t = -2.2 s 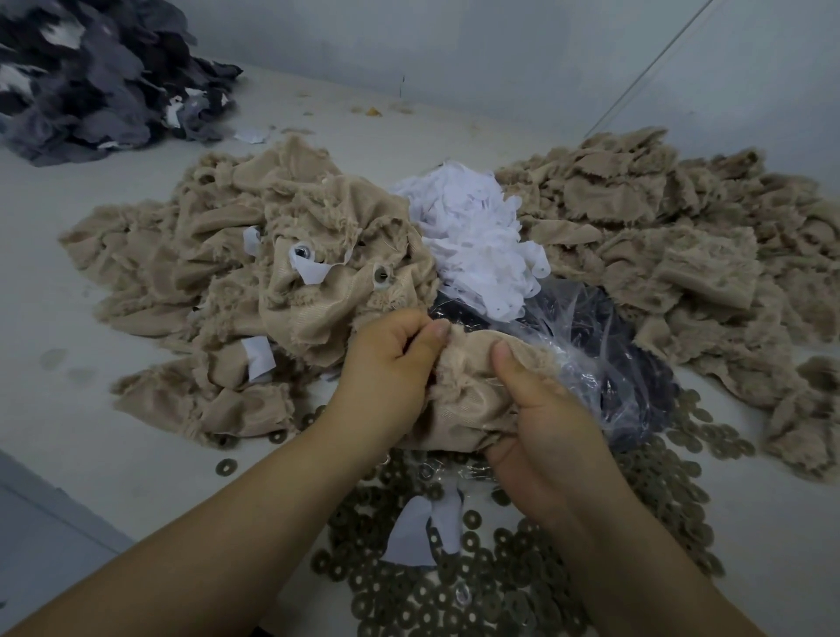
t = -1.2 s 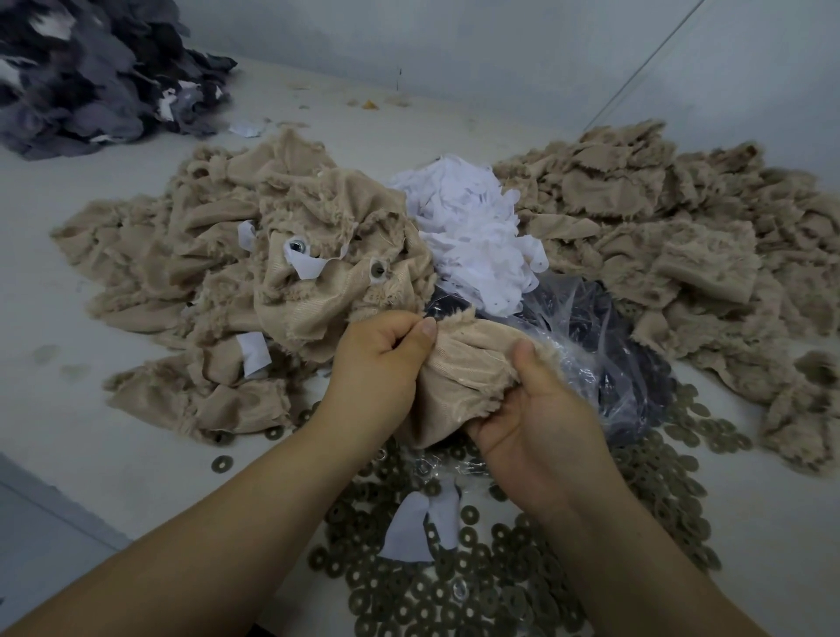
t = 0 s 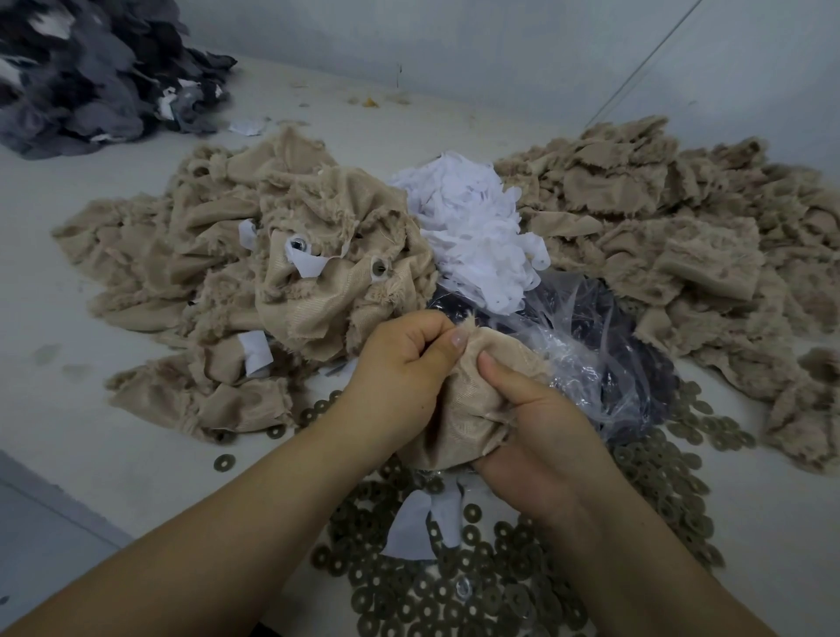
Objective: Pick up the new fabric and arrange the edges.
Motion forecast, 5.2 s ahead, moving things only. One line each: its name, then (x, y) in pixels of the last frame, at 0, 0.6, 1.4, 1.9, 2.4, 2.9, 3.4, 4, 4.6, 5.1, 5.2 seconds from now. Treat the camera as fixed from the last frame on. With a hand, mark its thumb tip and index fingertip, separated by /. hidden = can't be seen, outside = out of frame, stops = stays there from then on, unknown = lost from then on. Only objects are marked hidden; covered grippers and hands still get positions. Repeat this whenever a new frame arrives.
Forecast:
beige plush fabric piece: (466, 405) (470, 415) (470, 415) (469, 409) (472, 407) (475, 386) (488, 397) (493, 401) (488, 401) (478, 392) (478, 391)
left hand: (456, 332)/(440, 368) (467, 325)/(440, 371) (461, 324)/(448, 374) (461, 310)/(446, 365) (470, 330)/(463, 362) (458, 325)/(447, 357) (473, 341)/(459, 371) (476, 346)/(470, 377) (472, 346)/(458, 377) (456, 334)/(447, 368) (453, 334)/(449, 366)
right hand: (473, 354)/(432, 359) (474, 353)/(440, 349) (475, 357)/(424, 356) (479, 350)/(424, 354) (487, 348)/(435, 350) (569, 316)/(567, 330) (589, 382)/(579, 363) (585, 368)/(580, 369) (591, 369)/(584, 377) (544, 340)/(545, 340) (528, 367)/(532, 365)

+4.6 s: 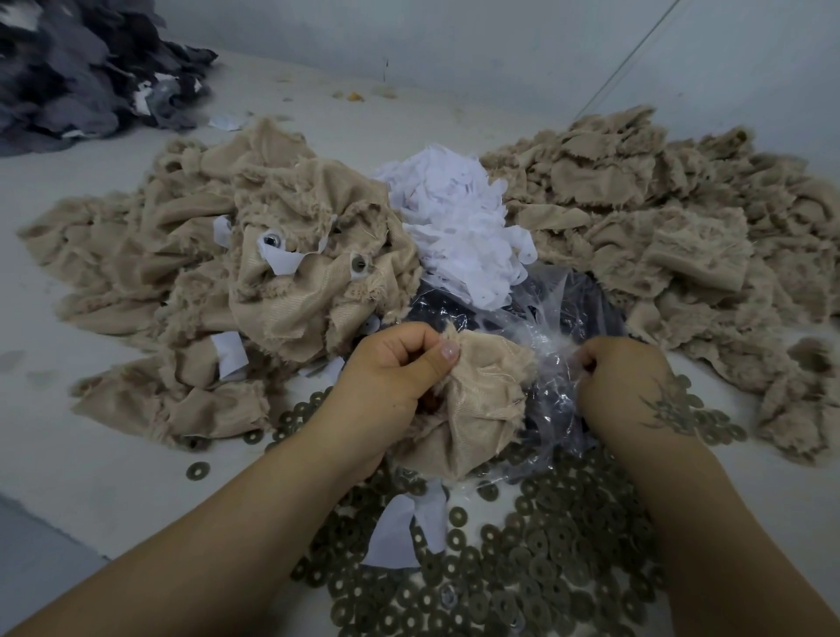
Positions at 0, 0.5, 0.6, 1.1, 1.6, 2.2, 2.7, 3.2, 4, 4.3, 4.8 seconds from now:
beige plush fabric piece: (472, 401) (462, 391) (461, 390) (465, 387) (476, 377) (480, 378) (481, 377) (487, 378) (484, 385) (486, 385) (496, 378)
small black toy eye stud: hidden hidden hidden hidden hidden hidden hidden hidden (473, 346) (471, 346) (509, 326)
left hand: (454, 343)/(441, 375) (438, 331)/(429, 366) (435, 332)/(432, 365) (448, 334)/(442, 368) (462, 334)/(457, 366) (457, 331)/(446, 361) (466, 338)/(455, 366) (469, 342)/(451, 368) (460, 340)/(445, 366) (458, 340)/(468, 323) (430, 345)/(445, 349)
right hand: (579, 365)/(573, 373) (530, 336)/(531, 336) (514, 364)/(517, 362) (480, 366)/(465, 352) (474, 360)/(470, 337) (474, 353)/(466, 328) (472, 366)/(470, 332) (497, 350)/(491, 366) (485, 343)/(471, 340) (476, 345)/(479, 331) (511, 332)/(506, 312)

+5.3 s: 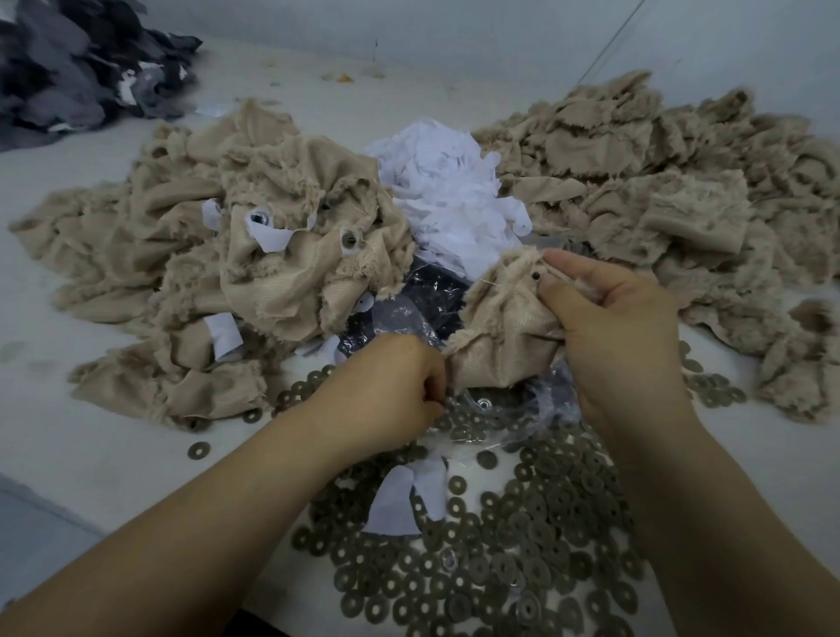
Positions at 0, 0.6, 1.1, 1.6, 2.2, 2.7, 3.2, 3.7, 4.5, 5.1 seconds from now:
beige plush fabric piece: (508, 326) (515, 319) (506, 331) (500, 335) (500, 351) (485, 348) (482, 363) (481, 364) (476, 370) (481, 345)
small black toy eye stud: (535, 276) (538, 275) (519, 287) (504, 298) hidden hidden hidden hidden hidden (461, 287)
left hand: (435, 401)/(441, 403) (508, 471)/(508, 471) (556, 461)/(552, 456) (505, 448)/(512, 456) (490, 328)/(496, 326) (465, 313)/(470, 304) (465, 336)/(471, 315) (479, 348)/(480, 328) (472, 358)/(476, 333) (454, 307)/(440, 310)
right hand: (540, 270)/(540, 247) (544, 269)/(545, 244) (526, 283)/(525, 260) (514, 292)/(510, 271) (488, 305)/(493, 280) (467, 318)/(462, 292) (462, 323)/(451, 313) (470, 328)/(450, 317) (465, 338)/(442, 318) (473, 314)/(481, 295)

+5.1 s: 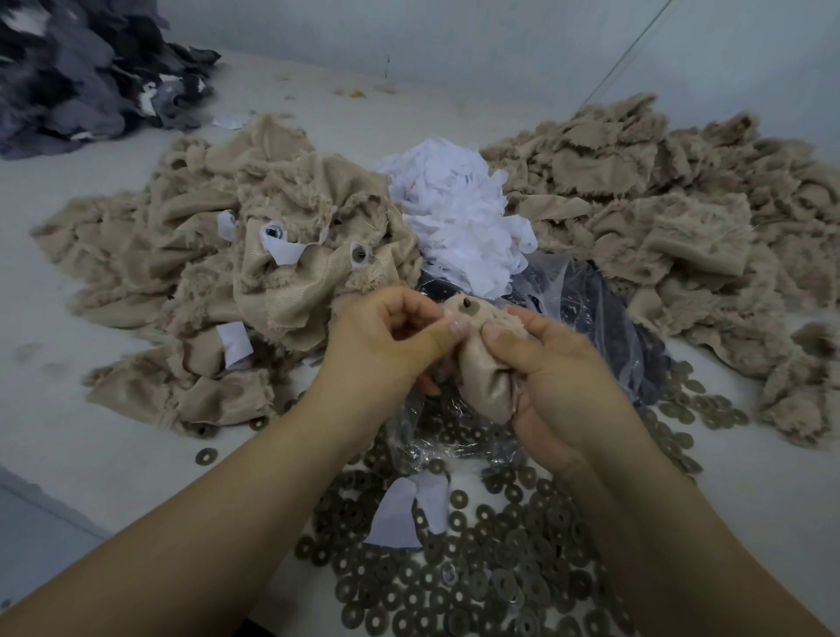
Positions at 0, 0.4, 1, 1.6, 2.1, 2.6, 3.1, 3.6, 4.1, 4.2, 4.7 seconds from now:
beige plush fabric piece: (486, 361) (474, 377) (452, 371) (422, 358) (420, 355) (420, 356) (442, 358) (457, 372) (468, 357) (464, 367) (462, 376)
left hand: (460, 324)/(446, 325) (445, 302)/(447, 333) (433, 311)/(438, 325) (404, 298)/(401, 319) (396, 296)/(396, 318) (399, 296)/(397, 319) (424, 306)/(423, 322) (445, 328)/(452, 337) (441, 333)/(446, 340) (445, 337)/(449, 343) (445, 324)/(451, 331)
right hand: (478, 330)/(486, 311) (497, 304)/(466, 324) (465, 332)/(463, 341) (478, 386)/(460, 366) (468, 384)/(446, 338) (483, 360)/(473, 334) (469, 335)/(432, 315) (450, 367)/(445, 349) (482, 331)/(464, 346) (470, 312)/(460, 346) (467, 332)/(455, 321)

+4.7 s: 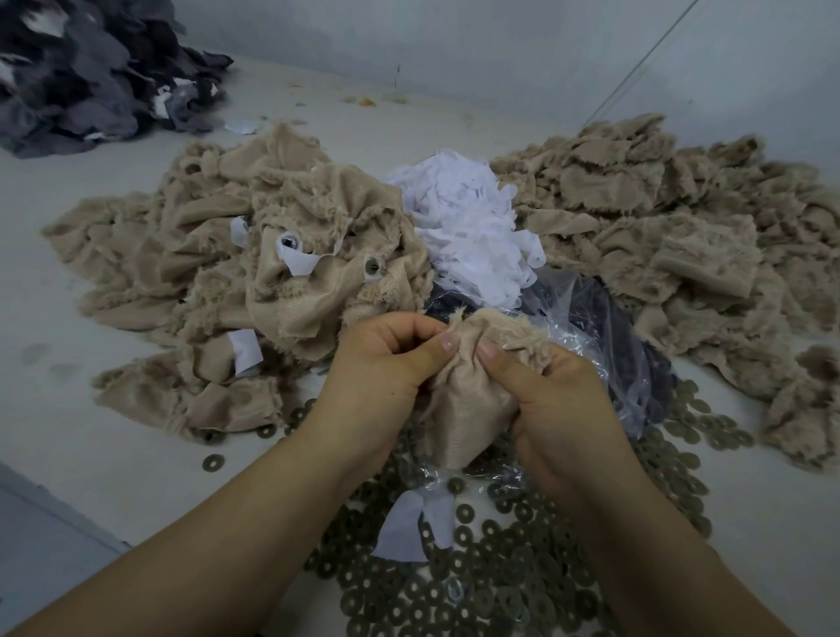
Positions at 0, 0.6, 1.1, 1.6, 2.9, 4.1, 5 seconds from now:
beige plush fabric piece: (472, 390) (479, 389) (479, 392) (482, 396) (494, 397) (483, 406) (491, 401)
left hand: (457, 338)/(463, 346) (461, 352)/(461, 354) (470, 350)/(455, 362) (474, 365)/(453, 374) (480, 367)/(481, 365) (476, 354)/(465, 367) (474, 354)/(469, 373)
right hand: (480, 347)/(467, 336) (490, 343)/(476, 336) (480, 347)/(472, 341) (473, 349)/(470, 346) (487, 344)/(485, 342) (477, 345)/(462, 351) (490, 347)/(485, 339)

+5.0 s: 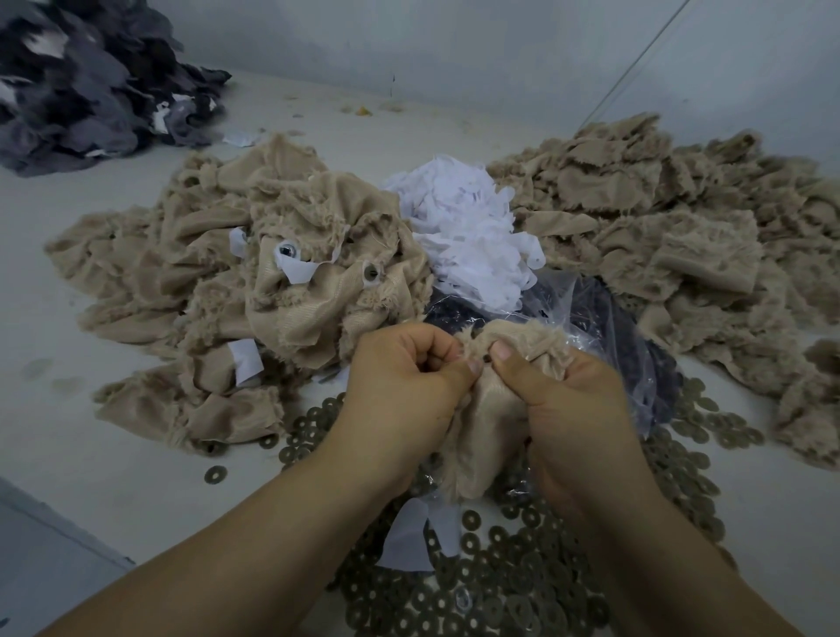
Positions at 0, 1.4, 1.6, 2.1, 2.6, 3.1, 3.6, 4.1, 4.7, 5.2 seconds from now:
beige plush fabric piece: (493, 405) (488, 403) (488, 399) (489, 390) (488, 390) (491, 392) (482, 401) (479, 409) (468, 426) (470, 421)
small white fabric piece: hidden (502, 300) (498, 301) (493, 311) (488, 303) (493, 303) (486, 307) (473, 310) (431, 355) (435, 348)
small black toy eye stud: (487, 357) (483, 353) (482, 351) (493, 331) (495, 335) (500, 333) (487, 342) (475, 355) (455, 376) (469, 365)
left hand: (475, 358)/(470, 376) (491, 280)/(490, 287) (487, 285)/(483, 298) (477, 307)/(494, 303) (454, 288)/(480, 275) (432, 277)/(454, 275) (464, 292)/(486, 256) (440, 254)/(460, 248) (446, 304)/(466, 265) (408, 320)/(429, 329)
right hand: (491, 350)/(485, 342) (487, 337)/(513, 284) (483, 339)/(503, 285) (498, 318)/(500, 320) (495, 322)/(497, 312) (499, 321)/(502, 309) (488, 326)/(489, 319) (474, 341)/(475, 342) (455, 360)/(454, 363) (471, 352)/(470, 358)

